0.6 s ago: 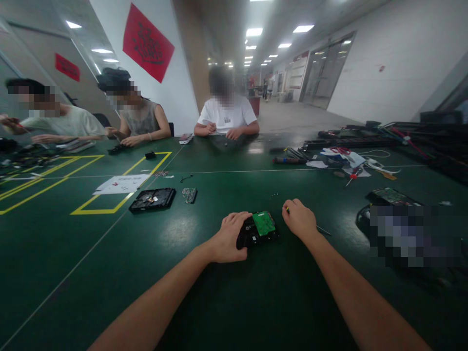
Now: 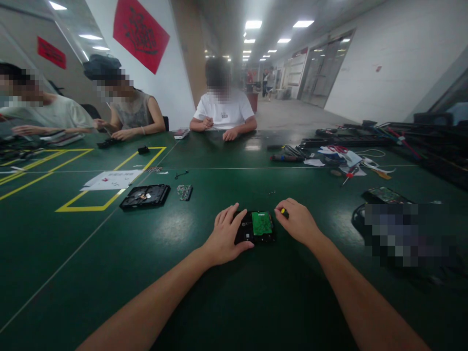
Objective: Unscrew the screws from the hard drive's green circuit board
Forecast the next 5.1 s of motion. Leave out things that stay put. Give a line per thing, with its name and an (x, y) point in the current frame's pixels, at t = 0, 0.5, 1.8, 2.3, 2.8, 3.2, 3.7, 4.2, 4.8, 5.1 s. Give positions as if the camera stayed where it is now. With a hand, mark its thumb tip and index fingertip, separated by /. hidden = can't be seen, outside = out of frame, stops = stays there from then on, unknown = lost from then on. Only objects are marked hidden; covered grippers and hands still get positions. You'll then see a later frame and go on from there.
black hard drive with green circuit board: (253, 227) (248, 222) (248, 221) stops
yellow and black screwdriver: (286, 214) (276, 225) (280, 215) (287, 201) (285, 199) (281, 201) (281, 200) (270, 202) stops
left hand: (250, 243)/(248, 212) (249, 239)/(255, 218) (252, 237)/(257, 222) (252, 235)/(257, 222) (249, 232)/(256, 219) stops
right hand: (278, 210)/(277, 213) (266, 224)/(266, 226) (272, 213)/(271, 213) (280, 203)/(284, 189) (276, 206)/(290, 186) (272, 208)/(285, 188) (272, 208)/(286, 188) (269, 210)/(270, 190) (268, 200)/(263, 195) (262, 192)/(265, 194)

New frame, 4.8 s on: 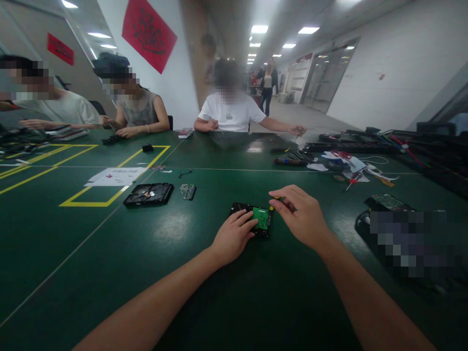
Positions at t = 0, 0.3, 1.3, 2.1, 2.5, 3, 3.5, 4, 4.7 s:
right hand: (274, 202)/(269, 196) (269, 194)/(271, 196) (274, 201)/(270, 200) (267, 210)/(268, 201) (269, 199)/(267, 200) (271, 197)/(272, 198) (273, 199)/(268, 200) (269, 199)/(271, 196) (269, 198)/(269, 197)

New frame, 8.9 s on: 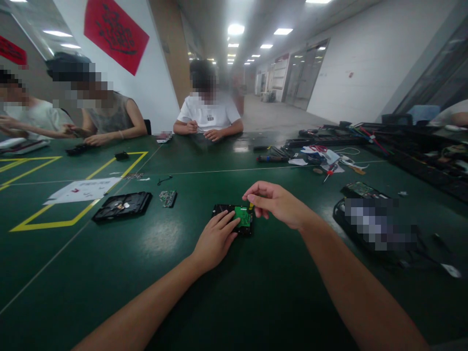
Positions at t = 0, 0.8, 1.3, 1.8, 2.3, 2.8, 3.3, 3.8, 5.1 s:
right hand: (246, 199)/(245, 199) (252, 191)/(250, 190) (248, 194)/(248, 194) (252, 195)/(245, 195) (250, 196)/(249, 196) (250, 192)/(244, 194) (250, 191)/(250, 194) (247, 196)/(246, 196) (247, 194)/(240, 198)

